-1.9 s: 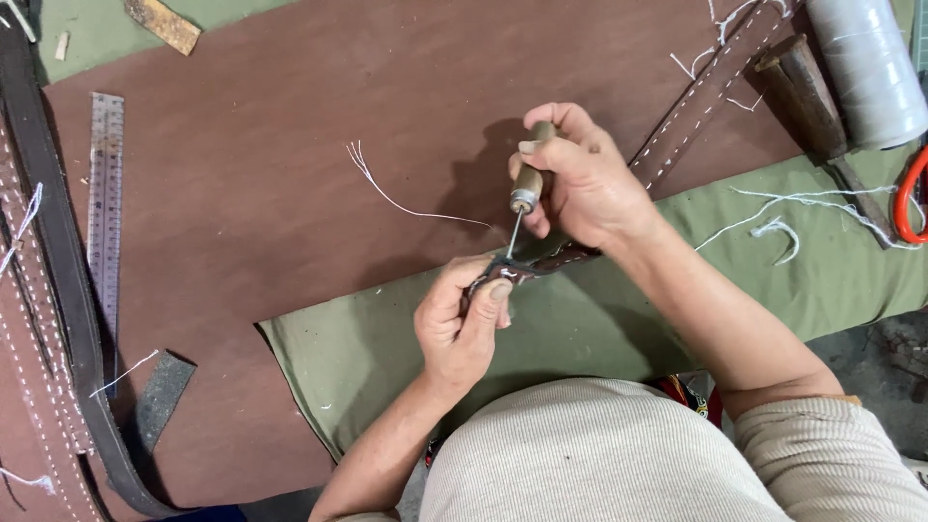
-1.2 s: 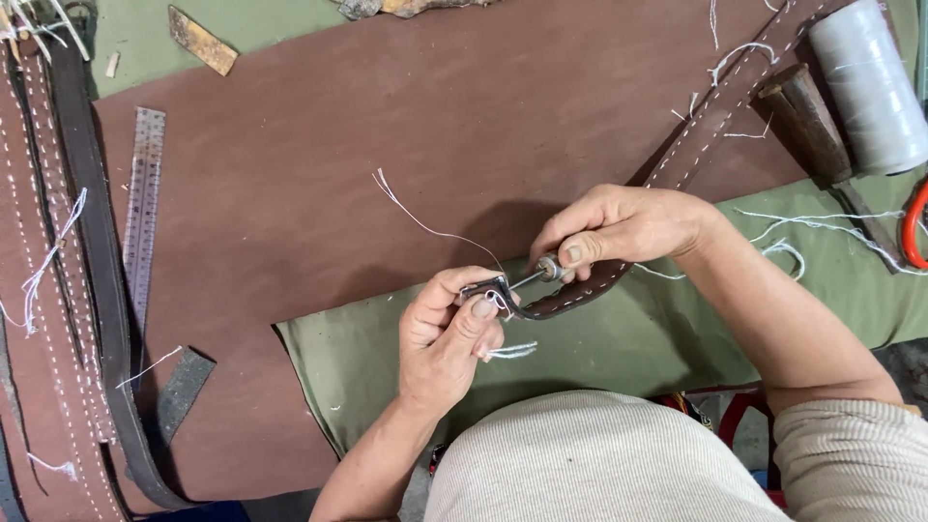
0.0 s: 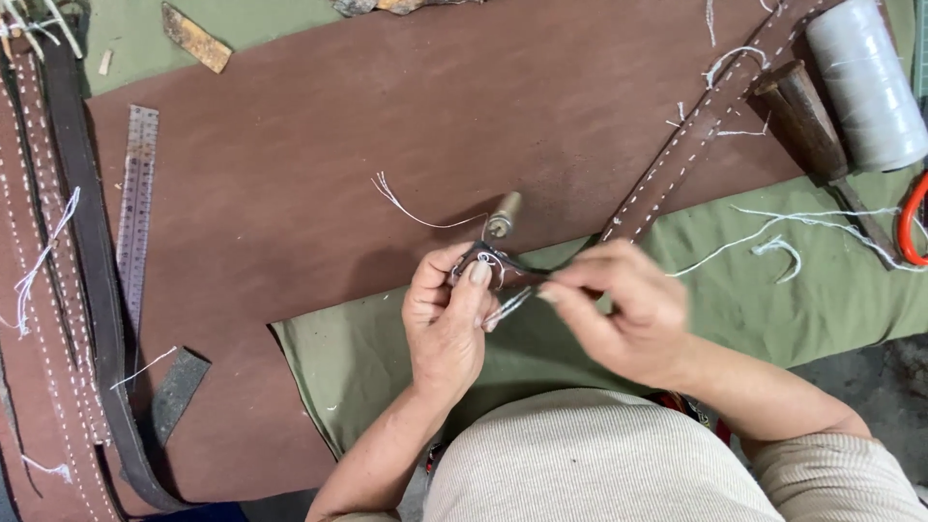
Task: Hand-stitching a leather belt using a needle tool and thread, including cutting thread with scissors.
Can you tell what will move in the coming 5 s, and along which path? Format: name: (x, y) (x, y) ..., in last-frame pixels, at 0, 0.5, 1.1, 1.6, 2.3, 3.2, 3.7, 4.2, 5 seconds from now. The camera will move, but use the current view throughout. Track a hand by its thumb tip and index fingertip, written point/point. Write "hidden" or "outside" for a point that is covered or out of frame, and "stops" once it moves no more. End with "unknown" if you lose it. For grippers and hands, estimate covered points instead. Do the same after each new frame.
wooden-handled stitching awl: (502, 220) (496, 221) (496, 223) (491, 223) (467, 196) (519, 196) (551, 175) (590, 290) (594, 266)
brown leather belt with white stitching: (639, 207) (636, 218) (634, 219) (634, 216) (627, 223) (653, 201) (662, 187) (647, 201) (647, 200)
white stitching thread: (442, 226) (444, 230) (442, 231) (444, 228) (444, 223) (454, 227) (461, 231) stops
left hand: (478, 268)/(478, 250) (489, 265)/(484, 250) (491, 267)/(483, 250) (482, 265)/(475, 247) (481, 265)/(476, 247) (523, 289)/(519, 267) (521, 285)/(521, 264) (509, 288)/(523, 269) (516, 293)/(520, 255)
right hand: (547, 283)/(553, 273) (519, 268)/(513, 256) (518, 264)/(511, 255) (527, 272)/(522, 277) (511, 283)/(511, 293) (508, 146)/(508, 113) (550, 116)/(561, 86) (601, 278)/(573, 293) (593, 270)/(579, 271)

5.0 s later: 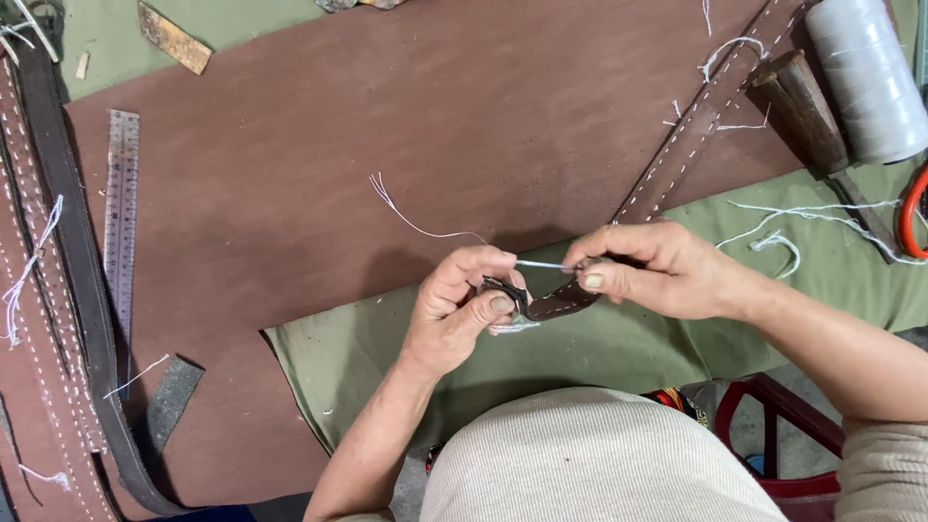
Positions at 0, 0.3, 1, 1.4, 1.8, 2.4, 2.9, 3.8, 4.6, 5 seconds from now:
wooden-handled stitching awl: (587, 268) (625, 217) (584, 237) (540, 290) (533, 327) (542, 290) (567, 254) (560, 278) (577, 249) (600, 233)
brown leather belt with white stitching: (641, 200) (668, 170) (659, 182) (640, 215) (624, 232) (627, 223) (634, 214) (628, 219) (642, 205) (654, 182)
white stitching thread: (450, 235) (431, 234) (406, 223) (483, 197) (480, 206) (483, 210) (481, 218) (484, 228) (488, 230) (492, 231)
left hand: (507, 297)/(512, 258) (487, 275)/(483, 258) (473, 265)/(461, 220) (431, 283)/(434, 284) (466, 269)/(477, 295) (481, 273)/(489, 298) (489, 271)/(494, 299) (494, 272)/(498, 296) (500, 276)/(503, 300) (495, 283)/(493, 304)
right hand: (586, 273)/(572, 273) (567, 240)/(565, 216) (544, 254)/(550, 243) (511, 265)/(511, 265) (500, 297)/(497, 294) (510, 277)/(496, 263) (523, 268)/(522, 254) (529, 275)/(534, 273) (524, 265)/(543, 256) (545, 251)/(562, 238)

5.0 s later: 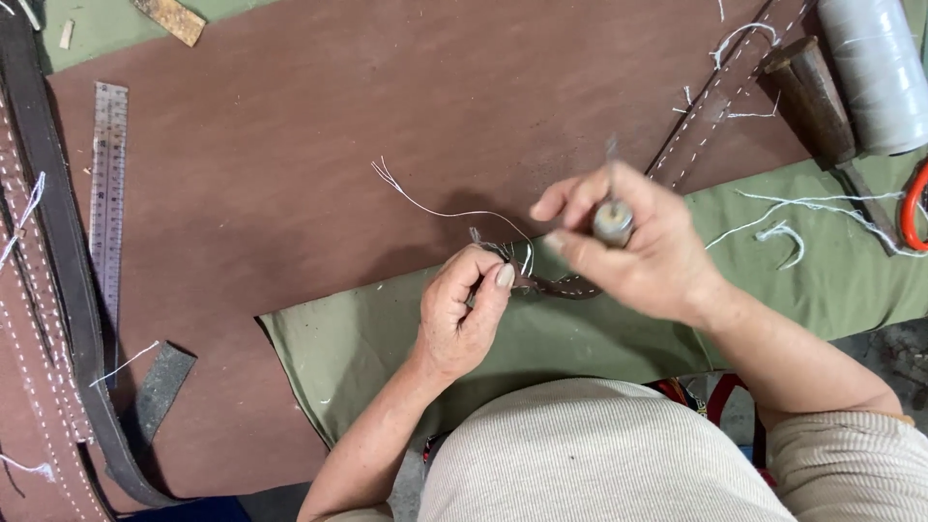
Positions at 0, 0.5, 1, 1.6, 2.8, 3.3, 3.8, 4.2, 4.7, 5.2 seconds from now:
wooden-handled stitching awl: (613, 219) (581, 242) (592, 221) (594, 230) (610, 205) (618, 240) (640, 236) (603, 211) (619, 215) (603, 233)
brown leather belt with white stitching: (670, 167) (655, 189) (662, 178) (663, 176) (666, 175) (660, 177) (675, 163) (670, 173) (668, 176) (659, 187)
white stitching thread: (500, 216) (502, 219) (504, 219) (533, 251) (533, 259) (533, 262) (526, 243) (530, 242) (533, 251) (527, 250)
left hand: (502, 269)/(499, 292) (504, 267)/(501, 289) (505, 265)/(504, 287) (509, 261)/(510, 288) (505, 258)/(503, 282) (493, 253)/(494, 279) (489, 257)/(487, 279) (490, 253)/(492, 280) (491, 246)/(494, 271) (495, 233)/(496, 255)
right hand: (555, 237)/(574, 223) (548, 248)/(558, 242) (551, 248)/(568, 237) (567, 217)/(567, 220) (570, 237)/(578, 213) (577, 286)/(574, 259) (581, 254)/(585, 234) (560, 235)/(547, 216) (580, 244)/(572, 246) (574, 269)/(527, 246)

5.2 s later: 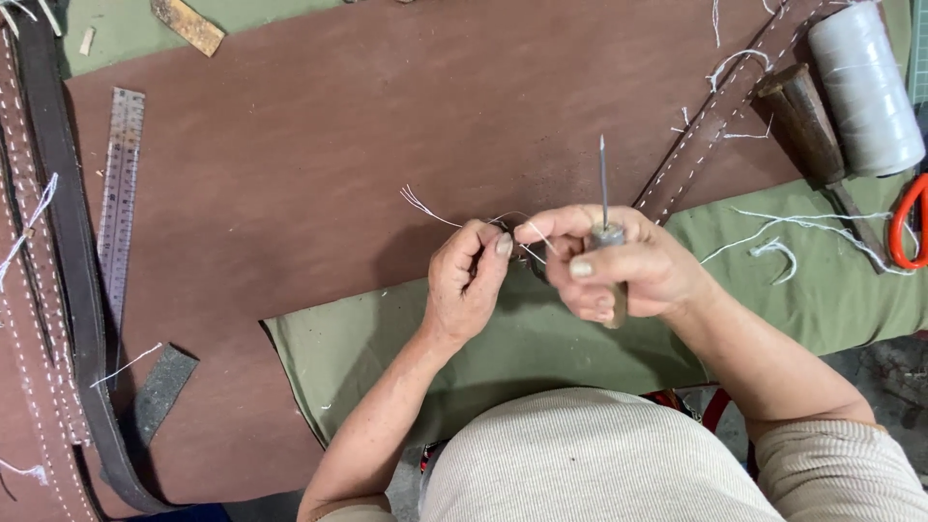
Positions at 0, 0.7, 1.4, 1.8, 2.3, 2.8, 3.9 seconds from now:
wooden-handled stitching awl: (608, 236) (531, 212) (626, 248) (637, 128) (592, 235) (551, 230) (575, 262)
brown leather belt with white stitching: (660, 196) (646, 182) (694, 183) (642, 244) (676, 188) (652, 227) (651, 213)
white stitching thread: (534, 252) (457, 230) (545, 254) (527, 204) (541, 170) (562, 172) (550, 191)
left hand: (501, 237)/(502, 259) (474, 221)/(483, 239) (481, 227)/(482, 248) (479, 231)/(484, 251) (479, 226)/(484, 248) (463, 233)/(470, 228) (471, 236)/(475, 228)
right hand: (579, 271)/(534, 248) (509, 242)/(470, 205) (582, 290)/(542, 259) (562, 138)/(592, 145) (551, 206)/(554, 203) (517, 242)/(516, 233) (581, 281)/(559, 226)

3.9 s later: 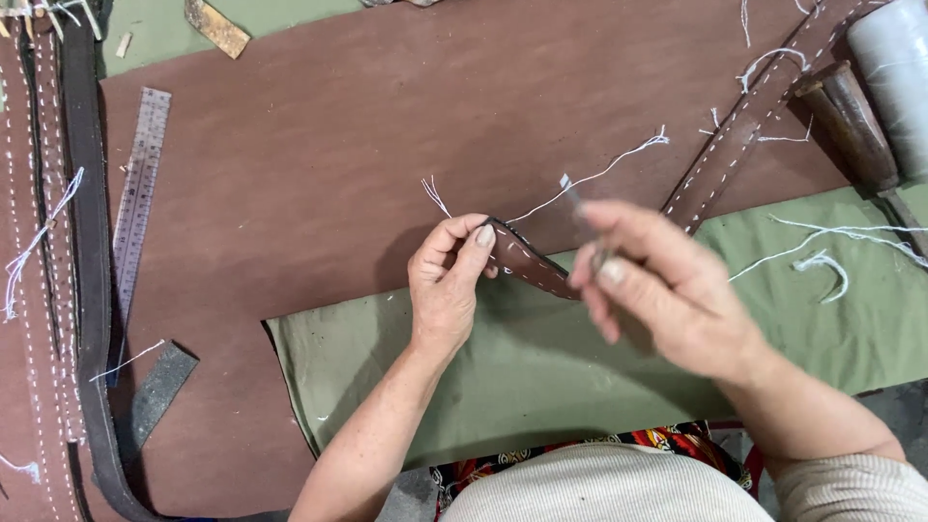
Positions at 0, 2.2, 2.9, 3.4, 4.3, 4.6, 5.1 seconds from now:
wooden-handled stitching awl: (599, 254) hidden (620, 289) (631, 292) (638, 280) (667, 282) (666, 295)
brown leather belt with white stitching: (686, 207) (804, 190) (761, 211) (764, 210) (773, 212) (779, 193) (791, 190)
white stitching thread: (573, 186) (521, 186) (517, 188) (518, 188) (532, 190) (535, 190) (545, 191)
left hand: (487, 233)/(492, 225) (536, 222)/(532, 215) (549, 243)/(548, 229) (546, 241)/(547, 231) (569, 262)/(571, 248) (562, 256)/(570, 246) (568, 273)/(578, 266)
right hand: (606, 275)/(581, 213) outside (614, 262)/(600, 217) (624, 269)/(617, 219) (612, 253)/(611, 255) (630, 255)/(632, 238) (627, 261)/(621, 257)

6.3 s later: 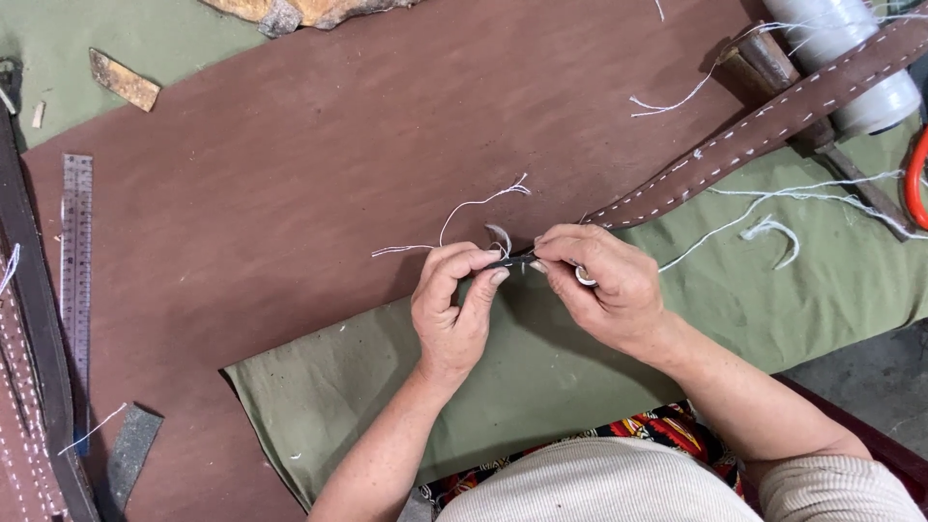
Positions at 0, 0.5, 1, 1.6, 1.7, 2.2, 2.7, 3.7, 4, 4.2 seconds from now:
wooden-handled stitching awl: (586, 274) (595, 264) (560, 255) (516, 257) (514, 256) (513, 261) (512, 260) (516, 267) stops
brown leather belt with white stitching: (692, 174) (691, 169) (690, 189) (684, 156) (678, 155) (674, 158) (675, 156) stops
left hand: (500, 265)/(492, 254) (502, 269)/(494, 256) (473, 239)/(471, 224) (462, 170)/(462, 150) (459, 173)/(459, 153) (453, 181)/(455, 161) (451, 181)/(453, 163) (457, 188)/(460, 171) stops
right hand: (542, 256)/(536, 253) (547, 249)/(542, 244) (558, 255)/(538, 202) (496, 220)/(468, 196) (494, 221)/(465, 197) (494, 225)/(464, 201) (493, 226)/(461, 202) (497, 231)/(466, 202) stops

